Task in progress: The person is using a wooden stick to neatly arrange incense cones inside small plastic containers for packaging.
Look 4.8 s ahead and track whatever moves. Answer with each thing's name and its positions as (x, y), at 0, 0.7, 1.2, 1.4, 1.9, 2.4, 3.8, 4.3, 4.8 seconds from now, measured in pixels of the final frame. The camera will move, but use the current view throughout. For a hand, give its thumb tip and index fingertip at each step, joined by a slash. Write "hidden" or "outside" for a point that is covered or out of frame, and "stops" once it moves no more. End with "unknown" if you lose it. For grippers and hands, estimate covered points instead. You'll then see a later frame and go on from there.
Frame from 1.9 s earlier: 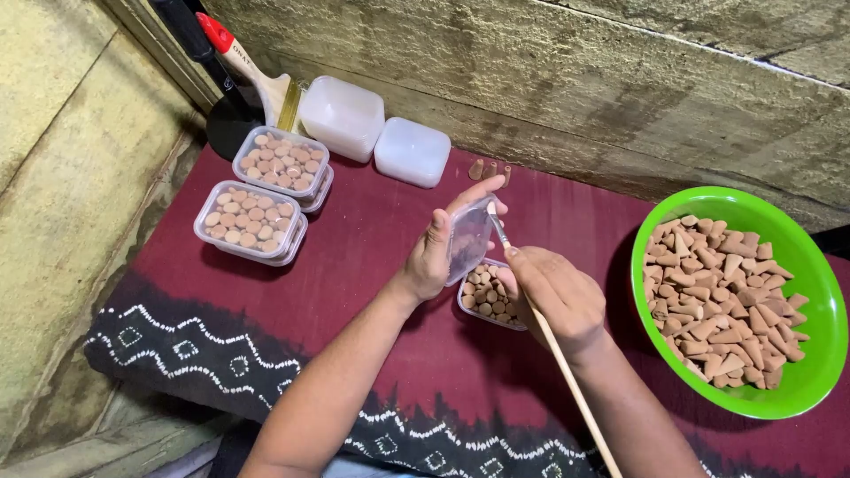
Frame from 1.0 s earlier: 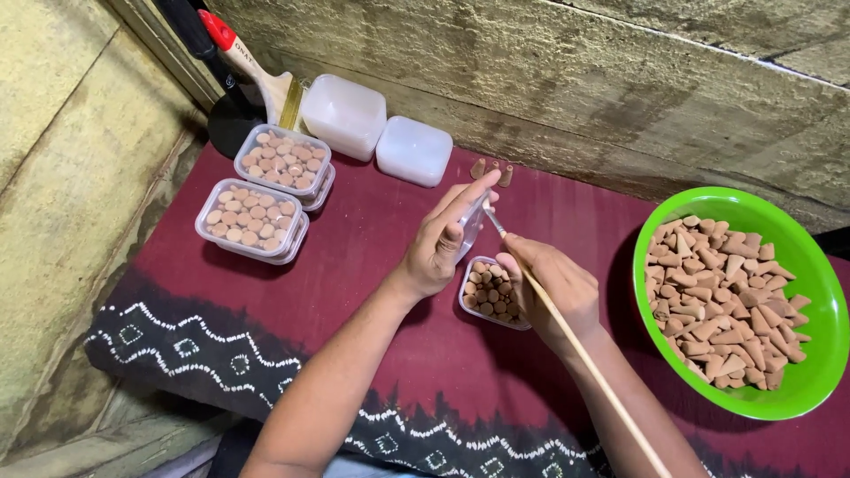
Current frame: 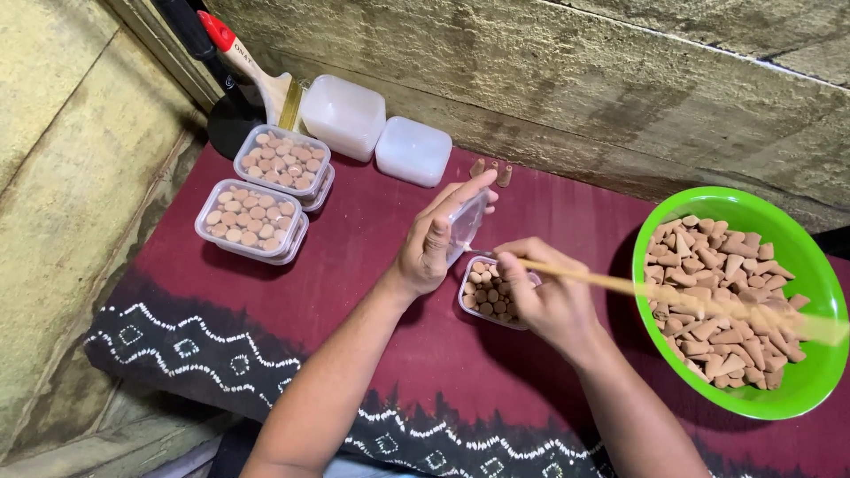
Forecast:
thin long wooden paintbrush: (624, 285) (617, 300) (640, 275) (623, 284) (620, 271) (621, 280) (618, 246) (660, 298) (608, 333)
clear plastic lid: (465, 226) (462, 239) (467, 240) (462, 238) (470, 239) (465, 234) (453, 227) (457, 198) (463, 196)
left hand: (438, 219)/(492, 173) (426, 200)/(497, 179) (440, 216)/(511, 194) (429, 202)/(500, 184) (448, 211)/(509, 198) (440, 205)/(502, 188) (416, 193)/(481, 170) (447, 189)/(416, 148) (448, 189)/(449, 174)
right hand: (500, 257)/(491, 256) (498, 274)/(490, 266) (530, 259)/(520, 250) (507, 266)/(496, 258) (485, 276)/(477, 274) (484, 266)/(482, 257) (489, 269)/(479, 274) (561, 235)/(546, 231) (530, 247)/(527, 244)

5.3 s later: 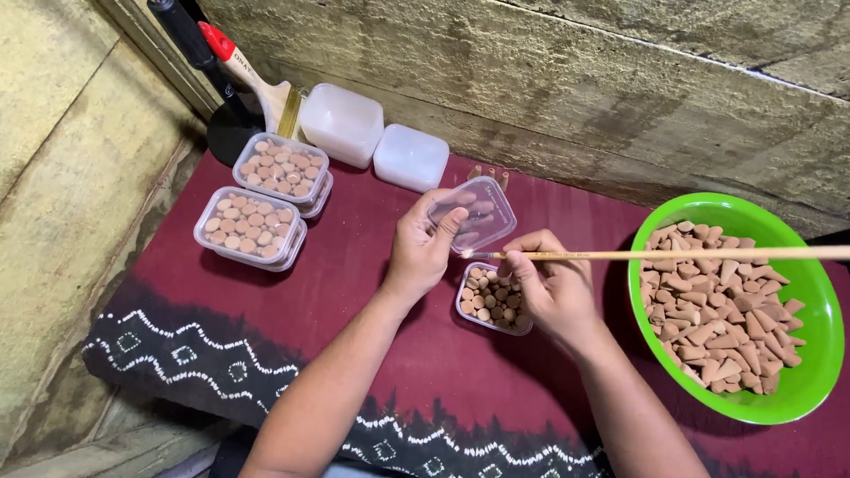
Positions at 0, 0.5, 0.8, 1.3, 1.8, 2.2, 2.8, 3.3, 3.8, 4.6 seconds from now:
thin long wooden paintbrush: (644, 255) (636, 321) (621, 344) (632, 341) (620, 382) (543, 268) (555, 270) stops
clear plastic lid: (474, 215) (473, 218) (476, 229) (462, 229) (455, 212) (402, 189) (515, 321) (515, 301) (496, 300) (497, 302)
left hand: (466, 207)/(473, 193) (452, 199)/(469, 197) (465, 207)/(478, 207) (467, 206)/(458, 211) (448, 193)/(454, 194) (372, 172)/(371, 159) (498, 317)/(494, 320) (494, 274)/(500, 259) (476, 264)/(487, 258) (480, 271)/(497, 263)
right hand: (505, 249)/(500, 251) (528, 244)/(524, 241) (510, 264)/(504, 258) (533, 263)/(517, 256) (566, 310)/(555, 302) (556, 304)/(574, 312) (580, 303)/(560, 284) (532, 319)/(557, 274) (524, 313)/(532, 273) (527, 315)/(530, 274)

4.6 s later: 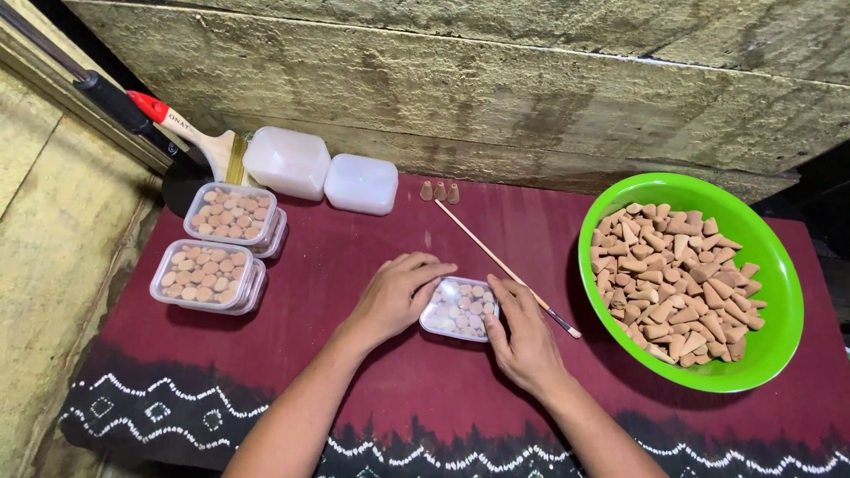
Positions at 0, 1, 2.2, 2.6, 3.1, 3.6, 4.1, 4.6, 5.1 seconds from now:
thin long wooden paintbrush: (506, 268) (506, 268) (506, 268) (506, 268) (506, 272) (581, 293) (632, 374) (572, 385) (543, 377)
clear plastic lid: (460, 308) (456, 308) (490, 297) (476, 282) (438, 268) (445, 275) (441, 277) stops
clear plastic tub of incense cones: (460, 311) (460, 311) (476, 302) (476, 286) (437, 272) (443, 278) (441, 280) stops
left hand: (437, 281)/(453, 270) (453, 333)/(465, 271) (462, 334)/(450, 234) (460, 301)/(462, 262) (422, 266)/(426, 248) (431, 296)/(441, 231) (420, 279)/(436, 224) (411, 266)/(449, 234) (403, 253)/(451, 235)
right hand: (491, 316)/(488, 276) (478, 333)/(477, 279) (476, 336)/(496, 296) (518, 304)/(493, 290) (530, 300)/(524, 279) (552, 299)/(550, 294) (562, 332)/(557, 323) (484, 333)/(476, 328) (486, 331)/(478, 315)

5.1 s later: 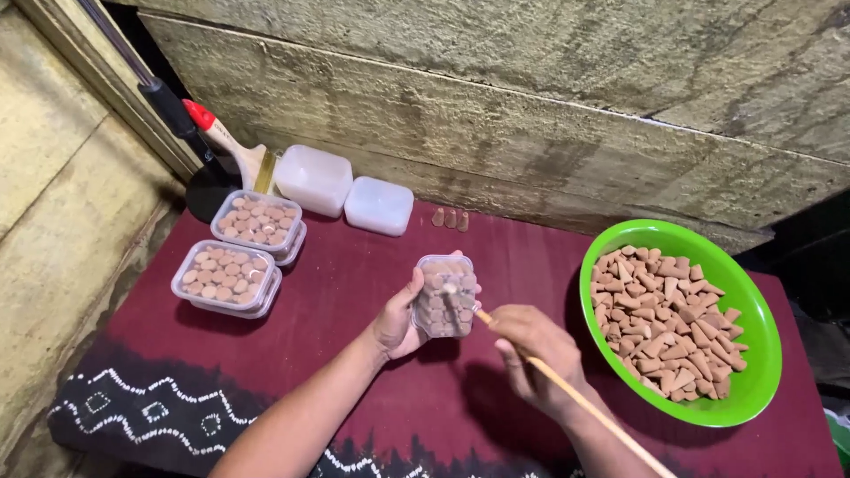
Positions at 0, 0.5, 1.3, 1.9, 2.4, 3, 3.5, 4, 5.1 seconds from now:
thin long wooden paintbrush: (558, 380) (580, 392) (572, 397) (572, 400) (628, 364) (620, 381) (626, 361) (576, 396) (563, 402)
left hand: (418, 269)/(461, 258) (416, 268)/(470, 283) (405, 262)/(459, 268) (409, 268)/(461, 276) (449, 326)/(467, 271) (446, 327)/(463, 269) (445, 320)/(455, 263) (442, 317)/(451, 256) (438, 314)/(449, 256)
right hand: (499, 343)/(491, 329) (490, 346)/(477, 333) (485, 364)/(473, 351) (489, 362)/(476, 348) (541, 312)/(532, 304) (524, 337)/(510, 330) (523, 338)/(506, 333) (507, 367)/(495, 358) (508, 375)/(497, 363)

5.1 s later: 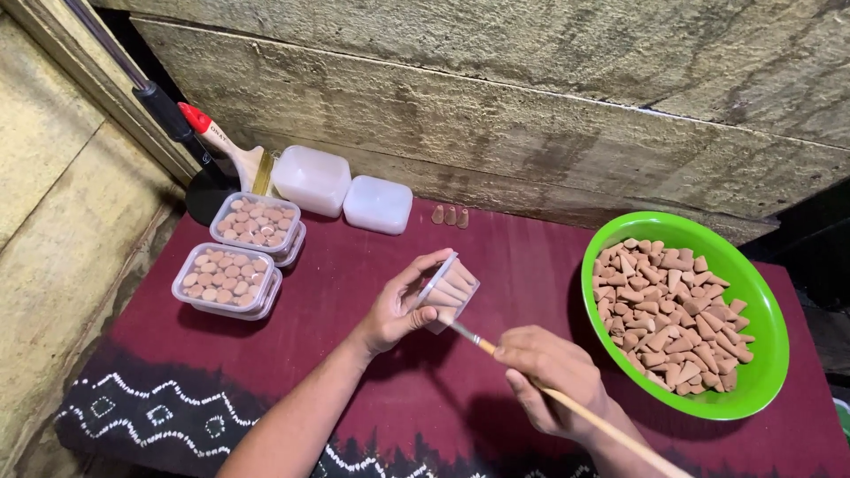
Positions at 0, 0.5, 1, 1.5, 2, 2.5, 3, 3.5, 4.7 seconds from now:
thin long wooden paintbrush: (564, 400) (579, 401) (544, 389) (619, 390) (596, 361) (591, 372) (554, 376) (551, 389) (496, 328)
clear plastic lid: (432, 284) (431, 279) (426, 276) (434, 294) (442, 290) (425, 294) (428, 293) (420, 288) (409, 280)
clear plastic tub of incense cones: (449, 291) (447, 288) (431, 292) (435, 295) (442, 291) (442, 295) (445, 293) (440, 283) (425, 286)
left hand: (438, 312)/(449, 254) (433, 311)/(445, 251) (393, 270)/(458, 279) (400, 259)/(461, 269) (402, 260)/(440, 245) (412, 265)/(433, 242) (425, 273)/(432, 244) (406, 260)/(424, 239) (419, 252)/(435, 265)
right hand: (509, 373)/(498, 361) (513, 374)/(499, 362) (507, 369)/(495, 352) (519, 344)/(503, 337) (496, 342)/(479, 335) (506, 329)/(489, 318) (488, 337)/(477, 322) (483, 355)/(473, 348) (523, 310)/(515, 294)

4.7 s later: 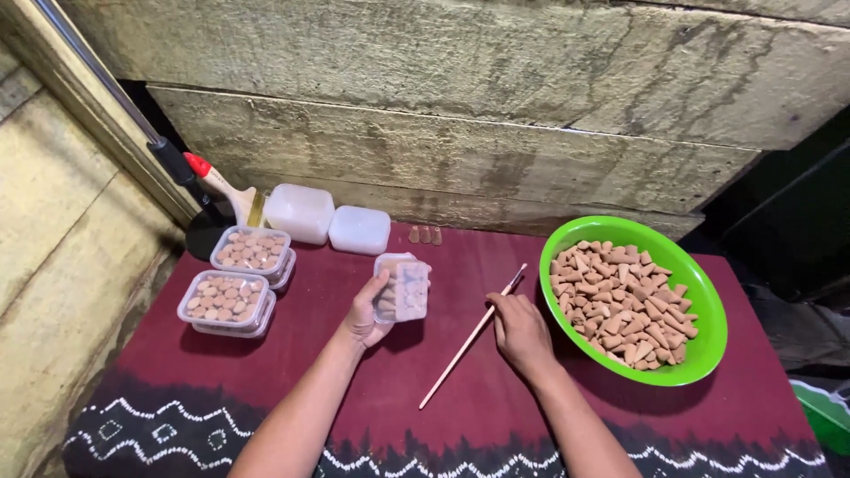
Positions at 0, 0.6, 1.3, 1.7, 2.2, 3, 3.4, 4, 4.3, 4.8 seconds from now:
thin long wooden paintbrush: (474, 332) (476, 303) (472, 302) (475, 296) (470, 287) (470, 287) (470, 287) (470, 287) (468, 285) (477, 293)
clear plastic lid: (388, 285) (354, 266) (339, 259) (360, 267) (432, 314) (427, 313) (427, 313) (429, 283) (367, 265) (348, 262)
clear plastic tub of incense cones: (402, 289) (367, 268) (352, 261) (373, 271) (432, 317) (427, 315) (427, 315) (429, 283) (380, 265) (356, 261)
left hand: (394, 259)/(409, 270) (348, 249)/(360, 241) (333, 239)/(342, 217) (361, 266)/(365, 240) (445, 345)/(448, 300) (443, 356)/(447, 283) (415, 356)/(419, 282) (421, 321)/(432, 251) (369, 260)/(385, 266) (335, 249)/(382, 244)
right hand: (496, 312)/(487, 298) (496, 309)/(494, 301) (499, 310)/(497, 301) (500, 307)/(500, 296) (487, 317)/(479, 303) (486, 318)/(475, 312) (478, 324)/(469, 306) (450, 281)/(446, 257) (464, 295)/(459, 276) (498, 305)/(500, 307)

